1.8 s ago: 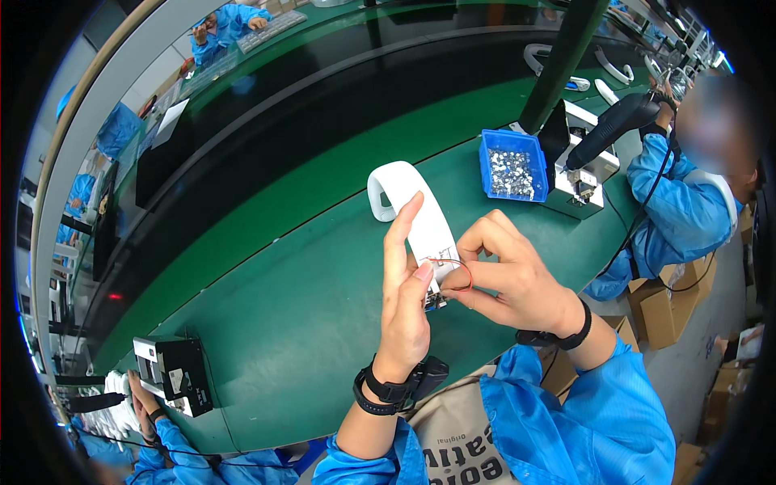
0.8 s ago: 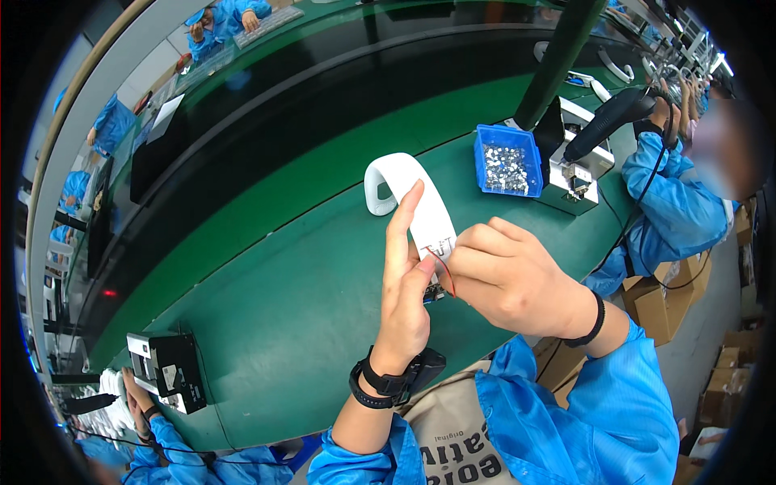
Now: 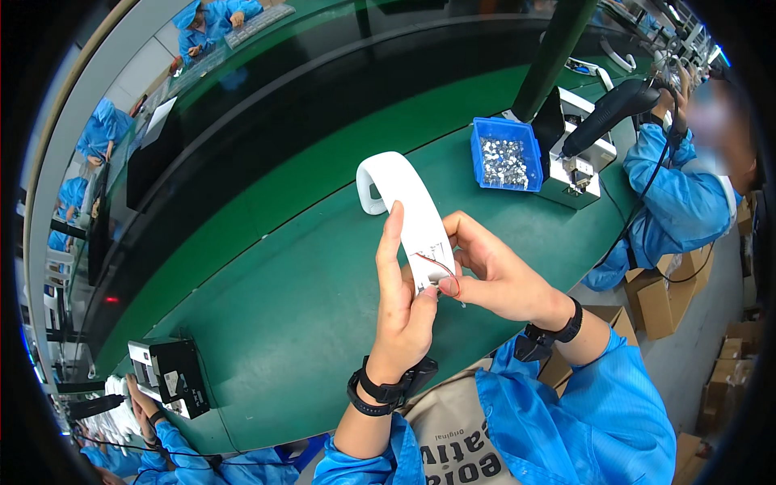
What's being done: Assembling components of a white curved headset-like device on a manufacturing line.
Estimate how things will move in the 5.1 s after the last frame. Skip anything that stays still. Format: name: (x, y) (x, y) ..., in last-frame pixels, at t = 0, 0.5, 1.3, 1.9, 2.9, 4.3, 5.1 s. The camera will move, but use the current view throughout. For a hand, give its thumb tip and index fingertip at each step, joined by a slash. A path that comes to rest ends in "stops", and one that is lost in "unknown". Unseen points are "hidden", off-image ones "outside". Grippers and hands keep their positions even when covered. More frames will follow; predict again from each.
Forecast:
white curved headset-like device with wires: (404, 189) (406, 191) (410, 191) (412, 189) (420, 162) (390, 167) (396, 168)
left hand: (432, 294)/(382, 207) (431, 294)/(390, 211) (440, 293)/(394, 213) (432, 284)/(400, 214) (455, 277)/(433, 195) (469, 263)/(444, 188) (462, 268)/(463, 212)
right hand: (442, 286)/(429, 247) (437, 291)/(428, 247) (487, 301)/(477, 299) (485, 322)/(470, 323) (486, 264)/(486, 261) (495, 258)/(481, 252) (511, 249)/(488, 243)

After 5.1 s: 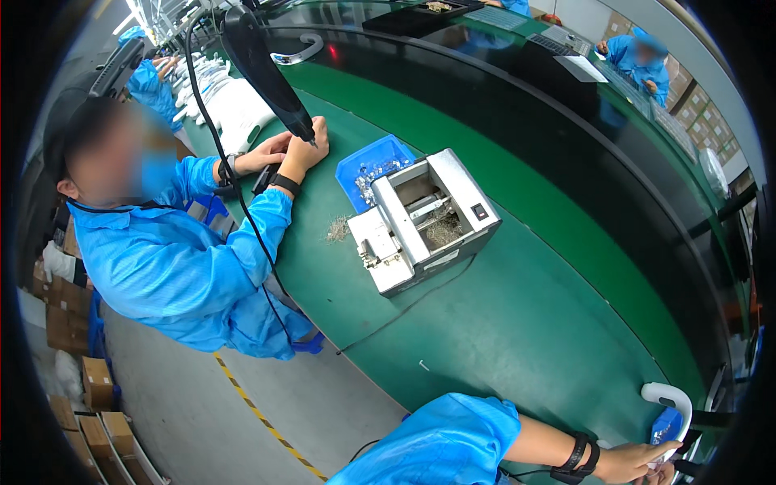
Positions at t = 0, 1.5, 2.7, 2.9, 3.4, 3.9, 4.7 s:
white curved headset-like device with wires: (681, 400) (681, 398) (657, 406) (653, 404) (652, 404) (651, 390) (642, 355)
left hand: (652, 468)/(673, 451) (643, 460)/(677, 435) (625, 464)/(669, 431) (626, 462)/(669, 430) (628, 462)/(667, 426) (625, 463)/(668, 422) (655, 436)/(676, 407)
right hand: (643, 474)/(653, 466) (643, 469)/(653, 462) (630, 474)/(653, 462) (632, 469)/(658, 448) (629, 467)/(656, 438) (627, 472)/(658, 458) (627, 460)/(636, 457)

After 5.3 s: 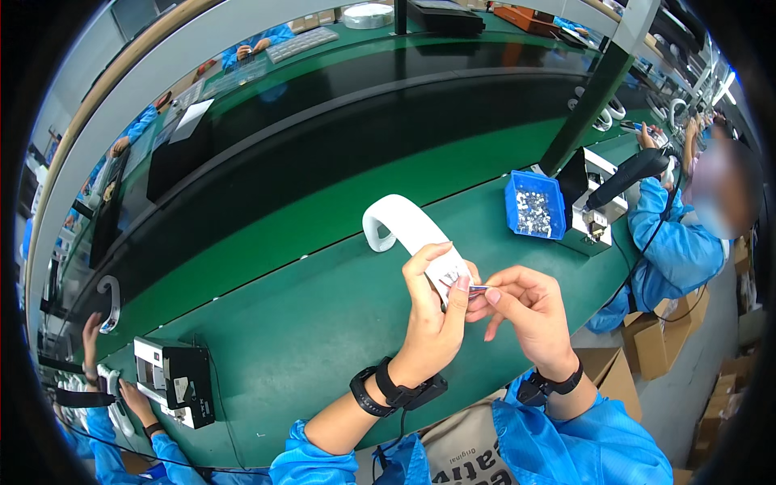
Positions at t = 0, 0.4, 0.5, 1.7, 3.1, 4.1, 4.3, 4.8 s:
white curved headset-like device with wires: (410, 222) (414, 221) (416, 220) (447, 174) (422, 120) stops
left hand: (467, 283)/(445, 245) (464, 284)/(448, 243) (461, 290)/(445, 241) (472, 277)/(462, 218) (477, 253)/(462, 232) (382, 253)/(387, 241) (384, 263)/(390, 255) (396, 255)/(396, 256)
right hand: (492, 293)/(482, 289) (481, 303)/(481, 294) (487, 301)/(484, 291) (491, 291)/(479, 269) (437, 129)/(437, 128) (400, 252)/(393, 248) (399, 252)/(392, 249) (403, 246)/(393, 237)

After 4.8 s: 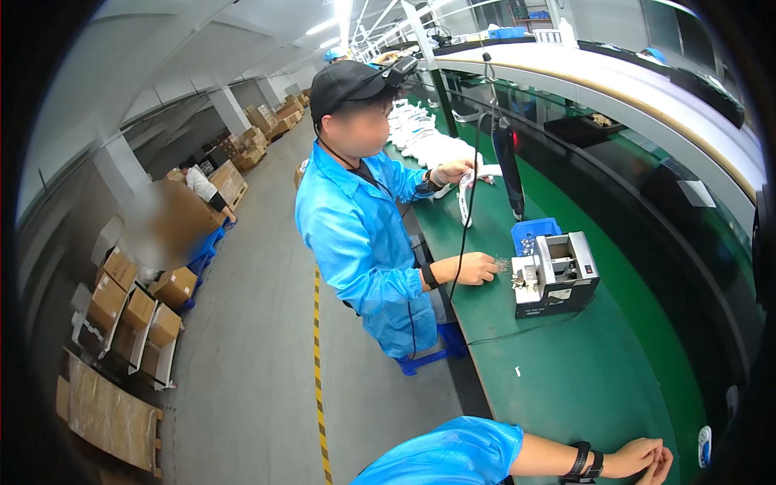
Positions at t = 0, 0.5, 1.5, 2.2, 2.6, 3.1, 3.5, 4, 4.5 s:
right hand: (656, 457)/(662, 448) (652, 461)/(656, 454) (649, 449)/(650, 446) (648, 452)/(646, 449) (649, 455)/(652, 449) (649, 456)/(653, 448) (649, 457)/(652, 449) stops

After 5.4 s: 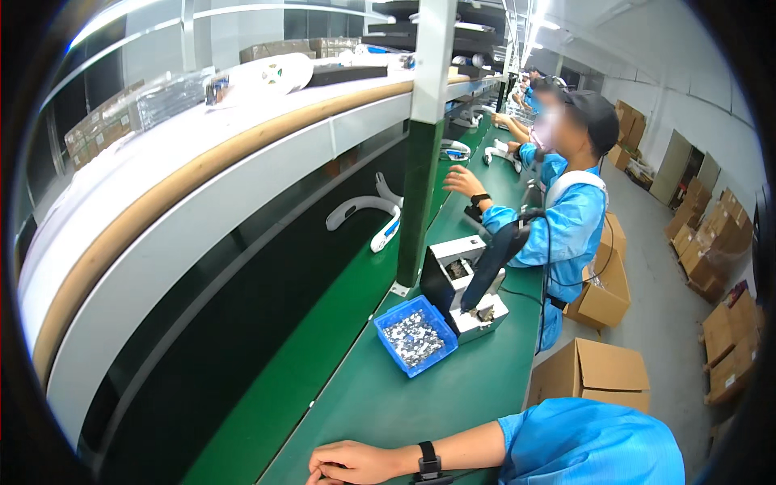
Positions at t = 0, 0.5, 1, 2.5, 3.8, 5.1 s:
left hand: (329, 484)/(321, 472) outside/(322, 476) (324, 484)/(315, 476) (335, 475)/(329, 469) (339, 468)/(325, 462) (336, 460)/(322, 455)
right hand: (323, 467)/(322, 471) (326, 474)/(318, 473) (328, 471)/(318, 467) (336, 451)/(333, 451) (330, 442)/(328, 445) (326, 438)/(328, 441)

